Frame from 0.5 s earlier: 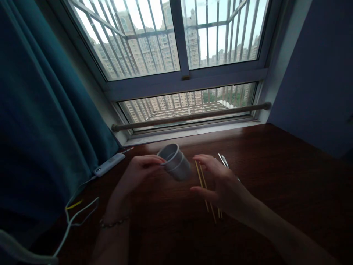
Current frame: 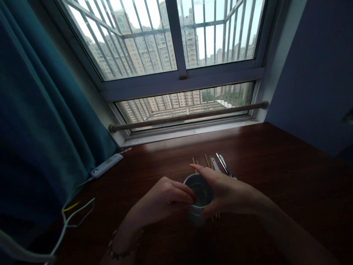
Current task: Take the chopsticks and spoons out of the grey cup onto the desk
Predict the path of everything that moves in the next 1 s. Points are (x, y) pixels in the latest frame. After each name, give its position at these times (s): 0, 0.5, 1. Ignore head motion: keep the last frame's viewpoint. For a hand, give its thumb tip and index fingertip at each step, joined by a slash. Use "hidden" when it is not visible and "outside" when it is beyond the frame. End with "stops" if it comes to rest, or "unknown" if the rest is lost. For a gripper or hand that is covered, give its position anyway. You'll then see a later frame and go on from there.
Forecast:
grey cup: (199, 196) (230, 153) (234, 156)
left hand: (192, 206)/(198, 210) (189, 190)/(196, 178) (188, 193)/(194, 185)
right hand: (203, 218)/(193, 164) (224, 156)/(234, 131) (227, 155)/(239, 136)

